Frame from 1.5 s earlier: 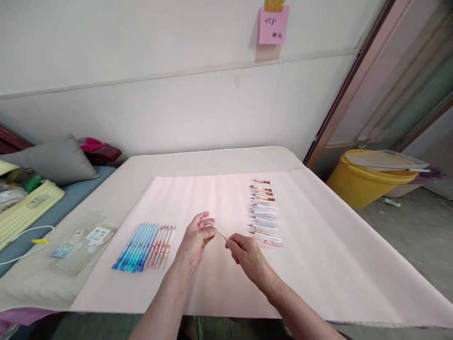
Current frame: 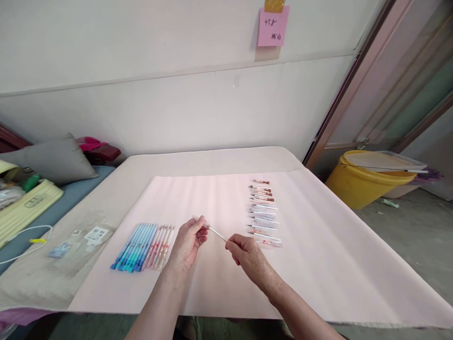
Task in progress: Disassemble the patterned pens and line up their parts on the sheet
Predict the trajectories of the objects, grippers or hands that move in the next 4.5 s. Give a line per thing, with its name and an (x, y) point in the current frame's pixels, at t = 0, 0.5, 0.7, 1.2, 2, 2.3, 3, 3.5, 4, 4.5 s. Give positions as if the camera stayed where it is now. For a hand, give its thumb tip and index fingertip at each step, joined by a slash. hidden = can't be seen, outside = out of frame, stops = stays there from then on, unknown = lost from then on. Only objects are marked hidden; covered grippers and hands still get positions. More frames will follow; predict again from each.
white and peach patterned pen: (224, 239) (227, 237) (228, 235) (232, 231) (225, 237) hidden hidden hidden hidden (260, 258)
pen refill with white grip: hidden hidden hidden hidden (214, 230) (205, 228) (224, 243) (231, 247) (252, 264) (262, 264)
left hand: (205, 218)/(205, 222) (194, 214)/(196, 219) (202, 218)/(204, 223) (218, 226)/(220, 234) (224, 231)/(223, 233) (213, 227)/(211, 228) (241, 249)/(239, 246) (243, 254)/(238, 247) (251, 263)/(246, 255) (269, 274)/(267, 267)
right hand: (229, 243)/(232, 255) (232, 242)/(235, 253) (233, 240)/(234, 251) (234, 232)/(228, 240) (233, 240)/(228, 247) (241, 235)/(236, 238) (240, 245)/(234, 251) (247, 257)/(237, 254) (268, 259)/(257, 254) (280, 242)/(273, 238)

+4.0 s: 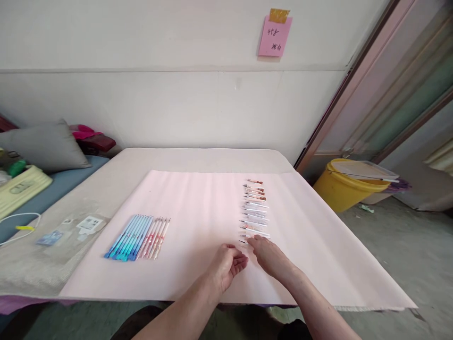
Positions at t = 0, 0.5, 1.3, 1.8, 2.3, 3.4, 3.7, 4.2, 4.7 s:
pen refill with white grip: (246, 248) (261, 247) stops
white and peach patterned pen: (163, 239) (163, 239) (163, 239) hidden hidden (224, 228) stops
left hand: (242, 254)/(237, 247) (257, 264)/(256, 258) (244, 251)/(242, 247) (167, 223)/(169, 223) (167, 226)/(169, 222) (223, 219)/(221, 219) (224, 218)/(224, 218) (223, 219)/(219, 212) (222, 219)/(218, 209)
right hand: (258, 252)/(248, 247) (269, 236)/(263, 232) (267, 233)/(264, 233) (250, 237)/(247, 235) (246, 239)/(245, 241) (226, 229)/(225, 241) stops

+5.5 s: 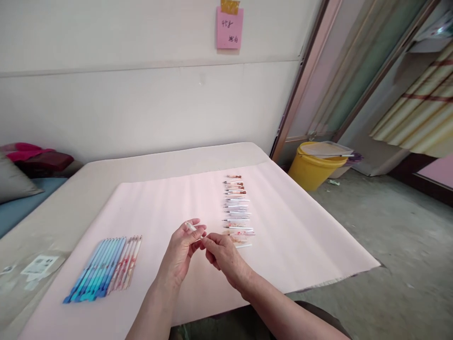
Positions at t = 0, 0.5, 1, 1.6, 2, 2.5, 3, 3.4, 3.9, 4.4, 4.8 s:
white and peach patterned pen: (201, 237) (202, 237) (204, 233) (203, 234) (251, 208) (237, 214) (208, 234) (203, 236) (200, 234) stops
left hand: (202, 228)/(199, 220) (205, 229)/(202, 223) (205, 230)/(203, 224) (204, 229)/(202, 224) (219, 244)/(217, 239) (226, 264)/(226, 252) (195, 222)/(198, 225) (197, 224)/(200, 228) (191, 222)/(197, 221) (188, 222)/(191, 221) (187, 221)/(192, 220)
right hand: (204, 238)/(202, 251) (205, 238)/(205, 251) (208, 239)/(208, 250) (206, 237)/(204, 245) (247, 203)/(244, 203) (236, 216)/(233, 209) (212, 241)/(206, 235) (208, 240)/(205, 235) (206, 238)/(208, 233) (207, 245)/(205, 245) (205, 240)/(203, 242)

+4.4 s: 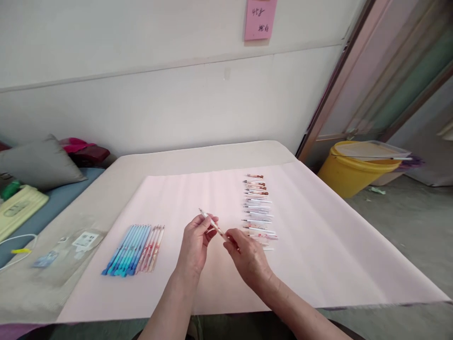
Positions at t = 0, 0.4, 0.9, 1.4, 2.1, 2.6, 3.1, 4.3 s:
left hand: (211, 217)/(213, 217) (210, 216)/(214, 216) (211, 216)/(215, 216) (211, 216)/(215, 216) (212, 218)/(217, 219) (217, 222)/(216, 224) stops
right hand: (228, 243)/(226, 242) (228, 238)/(225, 239) (228, 238)/(226, 234) (226, 241)/(223, 237) (225, 244)/(222, 246) (226, 248)/(226, 246) stops

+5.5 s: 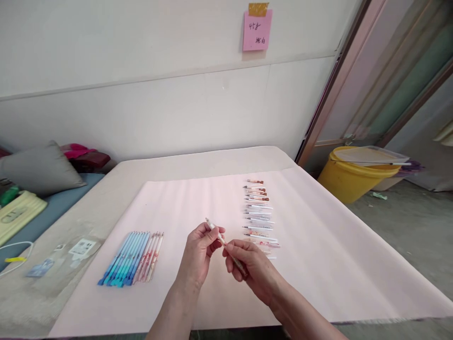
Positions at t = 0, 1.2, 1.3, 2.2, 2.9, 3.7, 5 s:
white and peach patterned pen: (226, 247) (226, 243) (228, 242) (229, 246) (242, 240) (242, 239) hidden
pen refill with white grip: hidden hidden hidden (207, 231) (215, 237) (223, 236) (234, 242)
left hand: (218, 228)/(221, 232) (218, 224)/(221, 228) (216, 224)/(218, 228) (203, 220)/(204, 225) (205, 222)/(206, 226) (224, 235)/(227, 229) (237, 244)/(236, 245)
right hand: (229, 243)/(226, 256) (229, 242)/(228, 250) (228, 246)/(232, 248) (230, 243)/(226, 249) (241, 247)/(244, 242) (240, 242)/(239, 241) (237, 248)/(231, 248)

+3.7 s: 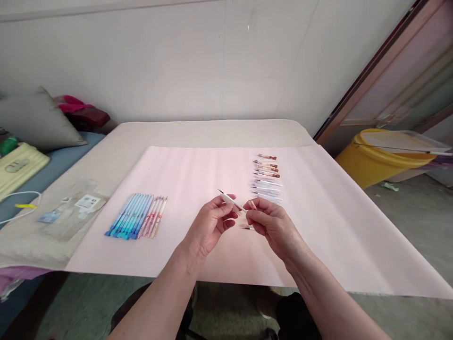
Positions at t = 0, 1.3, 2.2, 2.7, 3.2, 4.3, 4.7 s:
white and peach patterned pen: (256, 210) hidden hidden (263, 235) stops
pen refill with white grip: (235, 204) (246, 211) (248, 237) (274, 232) stops
white and pink patterned pen: (160, 217) (160, 217) (160, 217) (160, 217) (160, 217) (203, 210) (233, 213)
left hand: (233, 204)/(235, 198) (244, 215)/(242, 215) (248, 258)/(246, 251) (257, 261)/(253, 254) (251, 250)/(251, 250) (204, 203)/(202, 186) (227, 202)/(228, 192)
right hand: (249, 212)/(247, 211) (243, 218)/(235, 217) (249, 243)/(244, 239) (272, 228)/(264, 225) (265, 219)/(260, 222) (229, 220)/(222, 219) (235, 211)/(232, 225)

